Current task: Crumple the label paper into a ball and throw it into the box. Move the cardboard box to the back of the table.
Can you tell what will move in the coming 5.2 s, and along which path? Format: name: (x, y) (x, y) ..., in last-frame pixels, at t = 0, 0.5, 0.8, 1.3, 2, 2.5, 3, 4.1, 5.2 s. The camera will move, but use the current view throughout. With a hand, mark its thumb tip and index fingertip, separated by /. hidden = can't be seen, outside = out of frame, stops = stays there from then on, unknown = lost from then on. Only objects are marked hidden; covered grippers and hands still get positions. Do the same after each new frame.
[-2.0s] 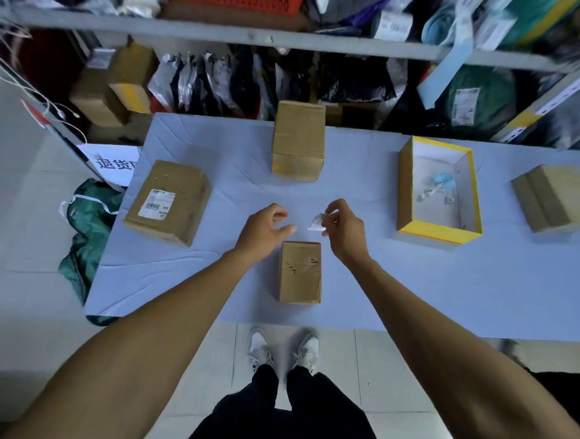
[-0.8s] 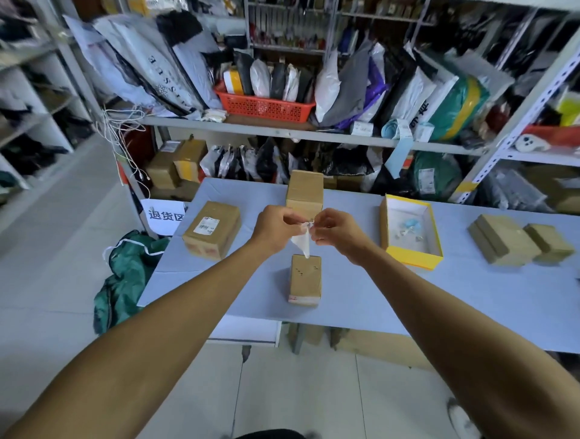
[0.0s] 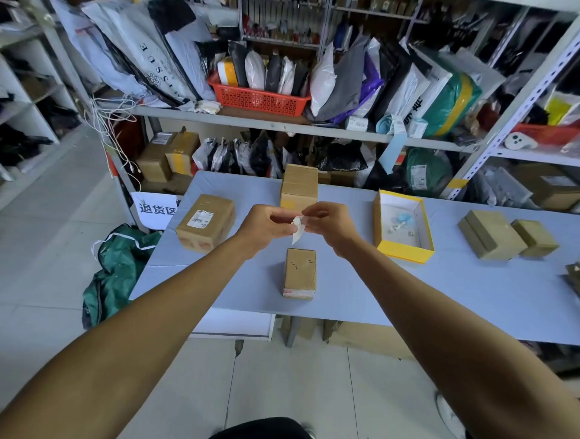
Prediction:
left hand: (296, 230)/(299, 216) (298, 234)/(298, 222) (294, 225)/(293, 224) (290, 225)/(298, 226) (304, 224)/(306, 222) (320, 228)/(317, 233) (407, 223)/(405, 222) (416, 192)/(416, 199) (298, 294)/(293, 254)
right hand: (302, 221)/(302, 217) (302, 228)/(301, 224) (303, 229)/(297, 228) (301, 230)/(303, 227) (304, 223)/(308, 228) (321, 242)/(322, 233) (421, 232)/(423, 234) (437, 203)/(433, 205) (314, 290)/(316, 257)

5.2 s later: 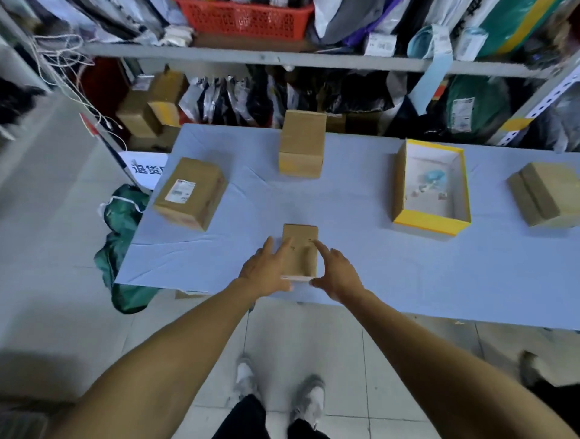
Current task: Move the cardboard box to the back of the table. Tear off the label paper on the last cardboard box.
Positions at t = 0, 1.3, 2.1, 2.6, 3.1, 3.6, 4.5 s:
small cardboard box with red-and-white tape: (299, 251) (243, 125) (247, 139) stops
medium brown cardboard box: (190, 193) (190, 193) (197, 191) (219, 207) (302, 243) stops
white barcode label: (180, 191) (180, 191) (181, 188) (207, 205) (296, 248) (303, 250) (304, 250)
left hand: (293, 286)/(288, 237) (235, 137)/(239, 120) (188, 193)/(180, 170) (195, 234)/(197, 201) (285, 276)/(288, 247) (296, 262)/(296, 237) (302, 263)/(300, 237)
right hand: (311, 282)/(316, 240) (248, 136)/(245, 125) (199, 199)/(205, 175) (219, 231)/(216, 204) (308, 280)/(306, 248) (318, 249)/(316, 238) (313, 247)/(312, 235)

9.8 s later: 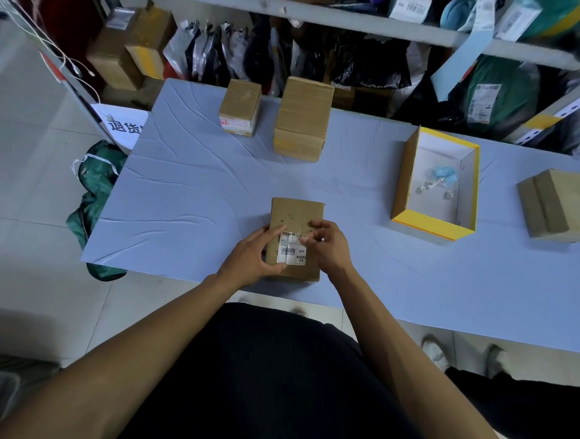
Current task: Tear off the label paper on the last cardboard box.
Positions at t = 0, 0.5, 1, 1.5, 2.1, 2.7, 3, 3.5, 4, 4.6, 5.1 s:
white barcode label: (292, 249) (292, 249) (292, 249) (293, 249) (295, 242) (311, 202) (309, 173) (307, 167) (320, 175) (313, 184) (311, 176)
left hand: (285, 265)/(284, 224) (285, 264)/(284, 223) (286, 264)/(283, 223) (285, 264)/(282, 224) (286, 265)/(283, 224) (295, 200)/(288, 179) (295, 160)/(292, 144) (292, 149)/(292, 148) (282, 155)/(283, 160) (284, 269)/(278, 195) (292, 204)/(278, 198)
right hand: (301, 237)/(306, 243) (302, 237)/(308, 235) (304, 238)/(310, 235) (304, 237)/(306, 243) (307, 233)/(308, 239) (320, 191)/(322, 195) (315, 156)/(317, 157) (313, 149)/(314, 150) (328, 159)/(329, 163) (289, 267)/(314, 195) (296, 205)/(316, 182)

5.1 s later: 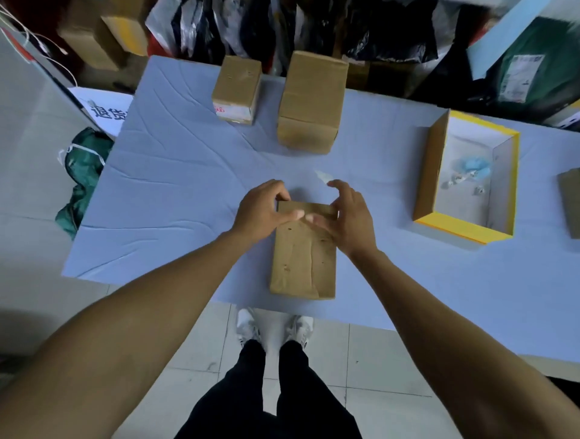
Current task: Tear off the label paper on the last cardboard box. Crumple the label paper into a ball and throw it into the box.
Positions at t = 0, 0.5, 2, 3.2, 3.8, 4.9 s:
white barcode label: (324, 177) (329, 197) (322, 135) (319, 111) (331, 115) (328, 103)
left hand: (302, 211)/(285, 204) (305, 286)/(288, 200) (323, 119)/(325, 119) (314, 101)/(303, 109) (338, 127)/(336, 115) (326, 118)/(329, 125)
right hand: (306, 213)/(329, 184) (306, 283)/(331, 207) (343, 112)/(340, 116) (339, 111)/(337, 111) (343, 110)/(346, 111) (332, 101)/(333, 99)

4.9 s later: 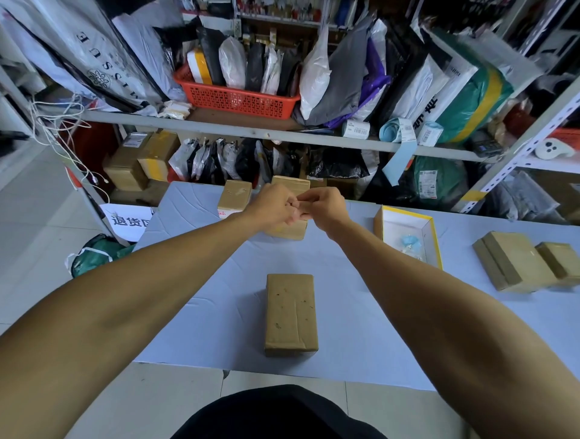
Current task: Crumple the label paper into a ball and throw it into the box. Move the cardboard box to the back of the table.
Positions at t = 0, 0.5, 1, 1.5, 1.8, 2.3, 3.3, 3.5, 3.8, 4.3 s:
medium brown cardboard box: (291, 313) (291, 313) (291, 313) (291, 313) (291, 313) (291, 313) (294, 308) (285, 311) (239, 290) (183, 215)
left hand: (294, 213)/(296, 216) (295, 204)/(290, 219) (292, 207)/(298, 213) (371, 216)/(369, 223) (425, 222)/(430, 222) (426, 221)/(425, 215) (294, 357)/(275, 310) (278, 355)/(269, 309) (235, 326)/(220, 284) (170, 242)/(165, 211)
right hand: (297, 204)/(297, 203) (292, 215)/(293, 210) (294, 213)/(300, 216) (415, 225)/(417, 228) (476, 229)/(470, 236) (458, 219)/(459, 224) (297, 353)/(304, 304) (293, 350)/(295, 307) (244, 322)/(246, 288) (189, 235)/(188, 211)

